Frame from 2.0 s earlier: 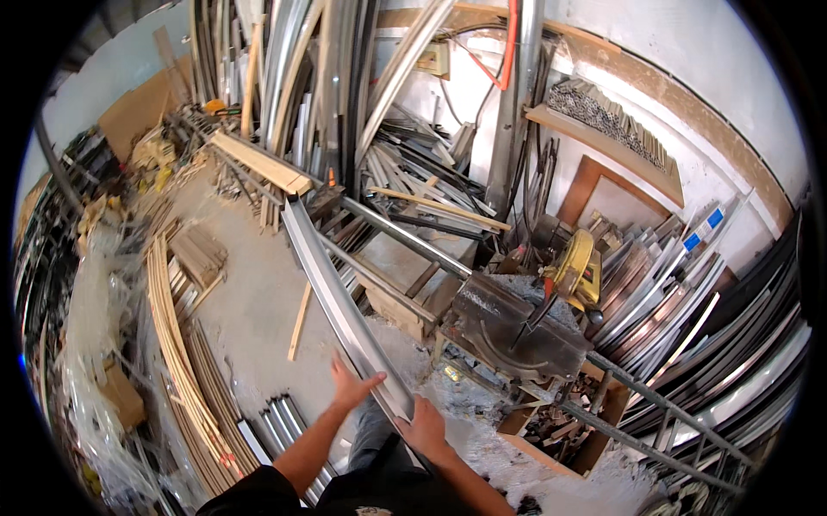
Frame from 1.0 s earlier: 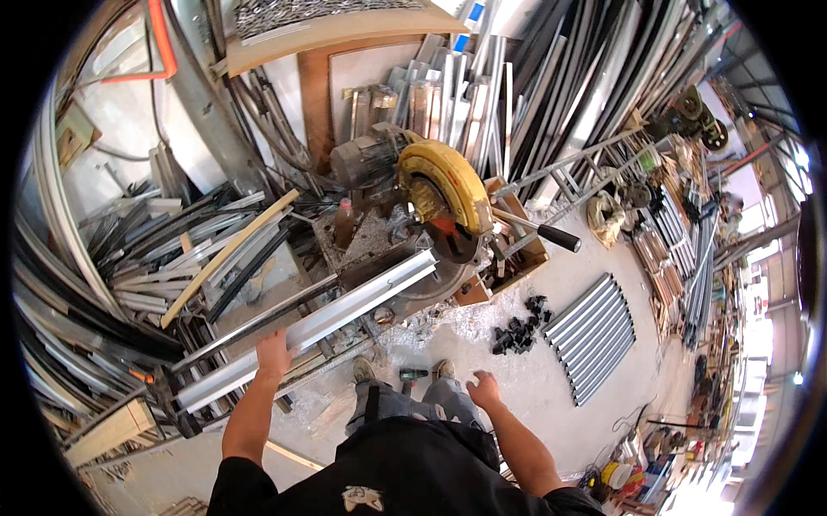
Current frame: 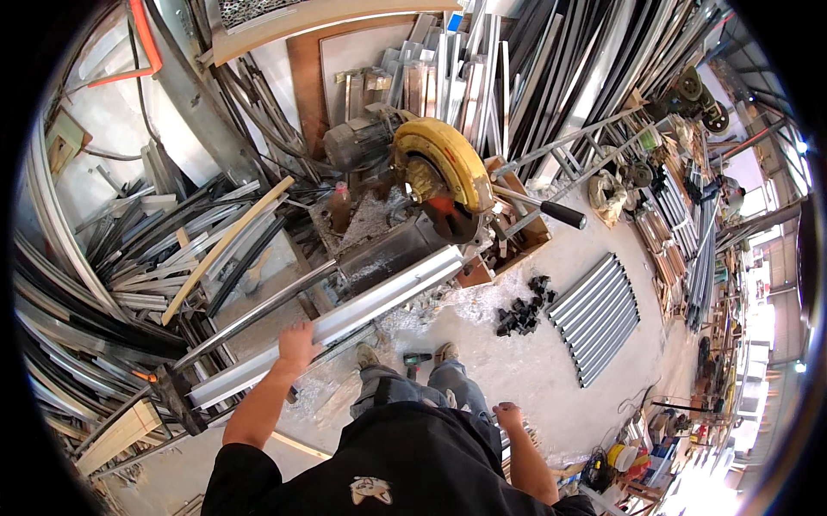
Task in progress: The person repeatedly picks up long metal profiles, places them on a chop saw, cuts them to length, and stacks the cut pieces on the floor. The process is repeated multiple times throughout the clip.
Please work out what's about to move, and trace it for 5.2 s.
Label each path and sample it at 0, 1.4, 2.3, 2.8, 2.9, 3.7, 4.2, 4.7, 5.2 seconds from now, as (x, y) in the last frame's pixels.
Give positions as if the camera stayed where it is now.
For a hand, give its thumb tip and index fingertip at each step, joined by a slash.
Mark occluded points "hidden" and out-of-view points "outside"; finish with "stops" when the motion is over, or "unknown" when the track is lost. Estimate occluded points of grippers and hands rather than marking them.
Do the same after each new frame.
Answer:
long silver metal profile: (331, 325) (302, 308) (309, 311) (316, 303) (316, 303) (341, 275) (365, 260) (392, 247) hidden
yellow chop saw head with handle: (442, 168) (442, 168) (447, 175) (451, 172) (451, 173) (430, 183) (427, 189) (429, 196) (423, 196)
left hand: (321, 349)/(308, 332) (299, 322)/(290, 309) (350, 300)/(336, 282) (355, 297)/(341, 275) (354, 297)/(339, 274) (330, 300)/(320, 275) (328, 293)/(318, 270) (338, 296)/(323, 267) (341, 295)/(325, 266)
right hand: (493, 409)/(499, 406) (594, 277)/(598, 263) (549, 216)/(559, 209) (546, 217)/(553, 212) (547, 220)/(554, 215) (523, 273)/(521, 260) (508, 281)/(509, 266) (497, 279)/(502, 275) (493, 283)/(495, 272)

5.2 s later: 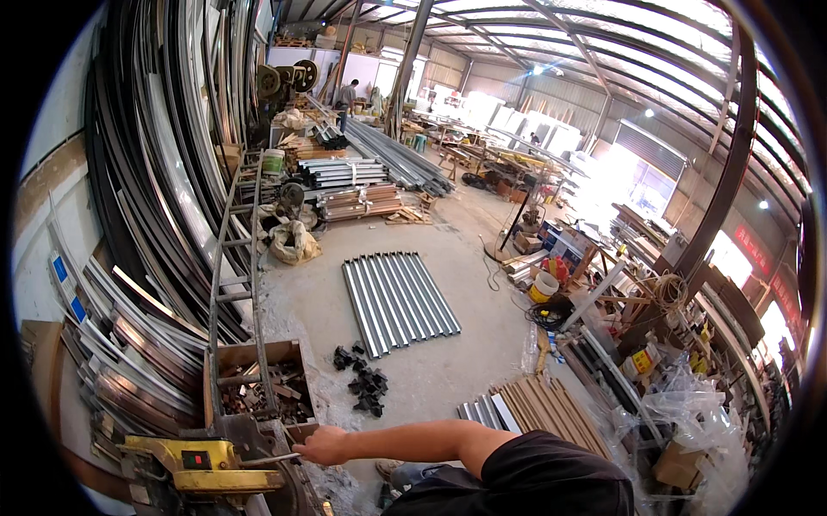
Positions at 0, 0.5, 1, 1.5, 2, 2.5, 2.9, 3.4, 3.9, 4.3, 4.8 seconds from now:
long silver metal profile: hidden hidden hidden outside outside (368, 494) (459, 380) (461, 298) (476, 285) (444, 287) (441, 295)
yellow chop saw head with handle: (215, 470) (219, 471) (223, 478) (207, 467) (185, 464) (170, 474) stops
left hand: outside outside outside outside outside outside (437, 418)/(424, 406) (458, 318)/(467, 313) (424, 312)/(417, 317) (432, 359)/(430, 366) (430, 352)/(414, 361)
right hand: (307, 460)/(298, 450) (310, 463)/(312, 455) (315, 468)/(308, 457) (311, 451)/(313, 444) (212, 444)/(239, 421) (400, 429)/(399, 424) (503, 365)/(497, 342) (532, 370)/(525, 351) (504, 334)/(503, 326) (452, 322)/(454, 315) (475, 346)/(482, 351)

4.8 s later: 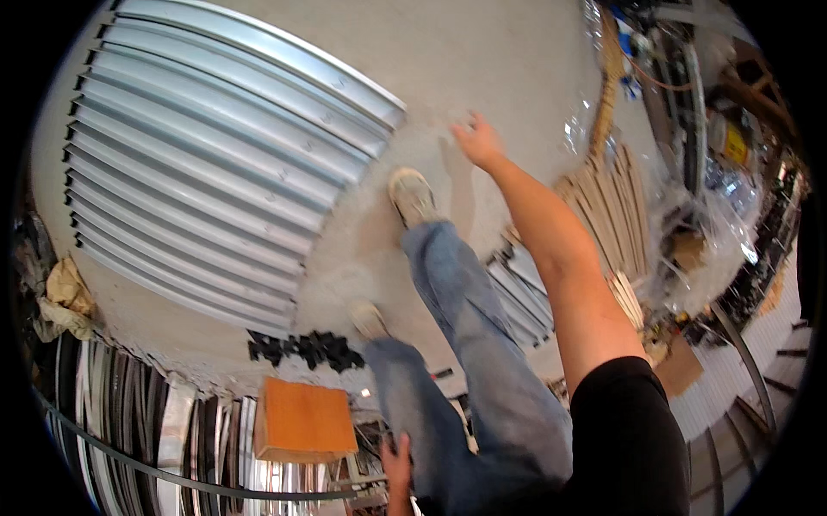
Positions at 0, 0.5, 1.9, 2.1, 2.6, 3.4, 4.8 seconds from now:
long silver metal profile: hidden (503, 320) (503, 439) (511, 441) (471, 444) (429, 438) (435, 447)
left hand: (405, 438)/(390, 438) (354, 433)/(324, 421) (550, 465)/(527, 462) (531, 478)/(514, 470) (466, 462)/(464, 455) (457, 464)/(449, 468) (441, 468)/(434, 472)
right hand: (451, 133)/(471, 119) (462, 322)/(455, 326) outside (446, 508)/(445, 506) (443, 476)/(439, 477) (435, 509)/(428, 514) outside

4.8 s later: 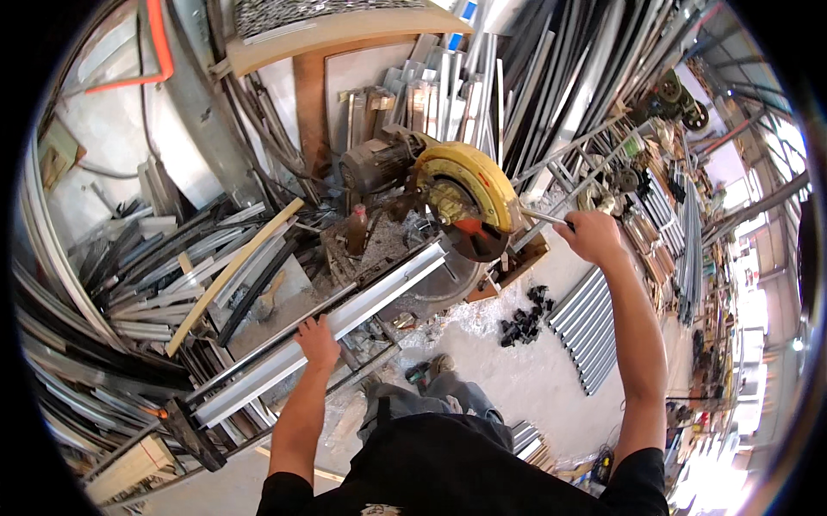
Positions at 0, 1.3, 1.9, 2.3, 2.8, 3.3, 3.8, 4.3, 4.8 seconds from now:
long silver metal profile: (323, 333) (330, 324) (326, 322) hidden hidden hidden (373, 282) (322, 336) (317, 336)
yellow chop saw head with handle: (465, 190) (464, 214) (453, 212) (430, 209) (438, 212) (433, 223) (416, 234) (473, 231) (473, 191)
left hand: (339, 339)/(322, 314) (367, 314)/(347, 282) (352, 317)/(335, 285) (333, 305)/(318, 286) (373, 309)/(346, 275) (367, 314)/(339, 282) (346, 315)/(329, 294) (369, 317)/(352, 284) (368, 313)/(351, 290)
right hand: (559, 228)/(573, 231) (551, 274)/(557, 277) (542, 289)/(545, 291) (510, 290)/(516, 290) (508, 294)/(515, 297) (500, 305)/(506, 307) (492, 309)/(495, 311) (537, 304)/(543, 307) (578, 215)/(589, 223)

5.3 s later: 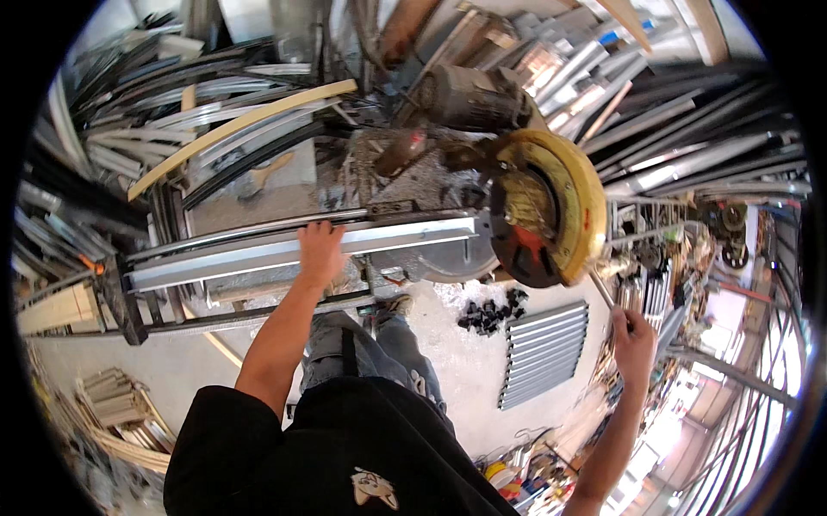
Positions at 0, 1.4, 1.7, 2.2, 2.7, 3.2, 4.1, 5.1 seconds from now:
long silver metal profile: (297, 249) (297, 250) (301, 250) (302, 249) (302, 250) (290, 244) (459, 404) (555, 450)
yellow chop saw head with handle: (548, 209) (532, 229) (527, 233) (523, 237) (512, 239) (534, 223) (522, 168) (522, 168)
left hand: (346, 255)/(342, 229) (345, 255)/(339, 231) (343, 255)/(339, 233) (344, 257)/(340, 233) (345, 259)/(337, 234) (358, 252)/(350, 228) (377, 379)/(381, 356) (539, 435)/(545, 441)
right hand: (617, 310)/(619, 316) (553, 338)/(550, 341) (544, 337)/(541, 340) (526, 334)/(522, 340) (505, 323)/(501, 326) (563, 325)/(559, 332) (478, 408)/(501, 397) (474, 480)/(487, 473)

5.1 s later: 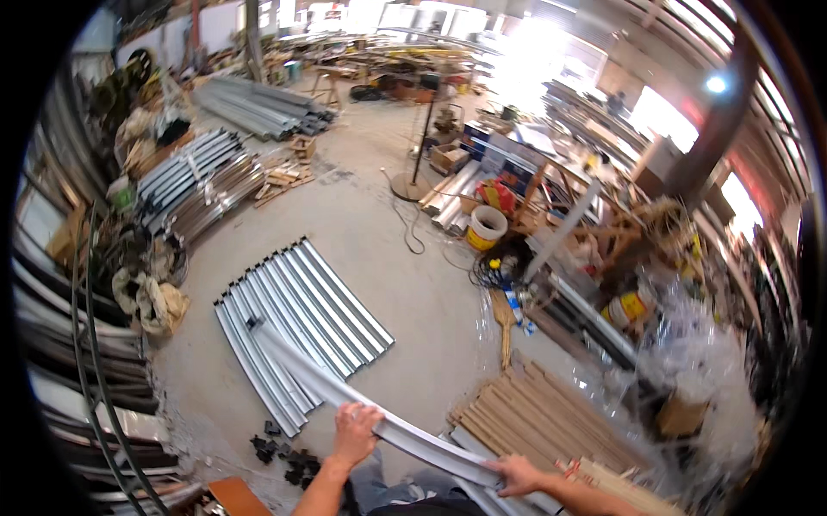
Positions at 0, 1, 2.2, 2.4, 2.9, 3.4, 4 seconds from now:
long silver metal profile: (375, 419) (356, 289) (372, 293) (377, 298) (376, 298) (376, 298) hidden
long silver metal profile: hidden hidden (471, 478) (471, 478) (471, 478) (490, 512) outside
left hand: (373, 430)/(376, 413) (354, 439)/(346, 455) (359, 425)/(350, 417) (353, 423)/(347, 415) (343, 404)/(340, 398) (370, 393)/(370, 382) outside
right hand: (499, 491)/(484, 462) (385, 336)/(389, 325) (401, 338)/(400, 336) (395, 343)/(395, 341) (428, 468)/(421, 473) (408, 503)/(404, 504) outside

